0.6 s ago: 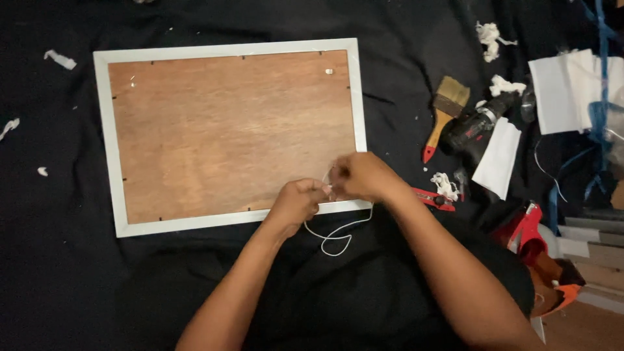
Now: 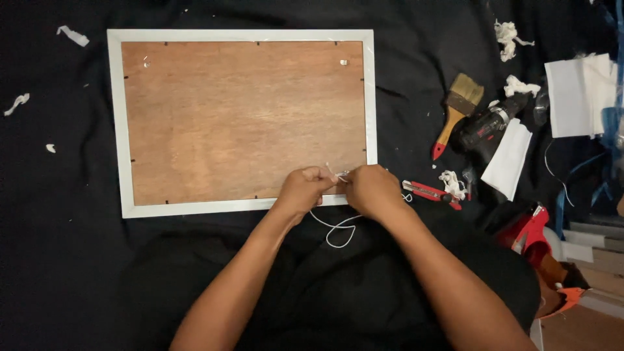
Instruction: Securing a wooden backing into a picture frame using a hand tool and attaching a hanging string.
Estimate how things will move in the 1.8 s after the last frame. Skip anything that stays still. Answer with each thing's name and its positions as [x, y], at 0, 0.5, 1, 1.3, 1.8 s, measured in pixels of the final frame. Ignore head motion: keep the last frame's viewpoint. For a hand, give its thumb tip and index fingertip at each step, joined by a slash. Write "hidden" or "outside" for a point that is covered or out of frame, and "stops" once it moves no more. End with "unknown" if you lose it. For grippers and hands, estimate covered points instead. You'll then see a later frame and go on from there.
right hand: [350, 187]/[349, 187] [355, 160]/[353, 167] [350, 148]/[346, 129] [349, 183]/[353, 175] [345, 180]/[353, 182]

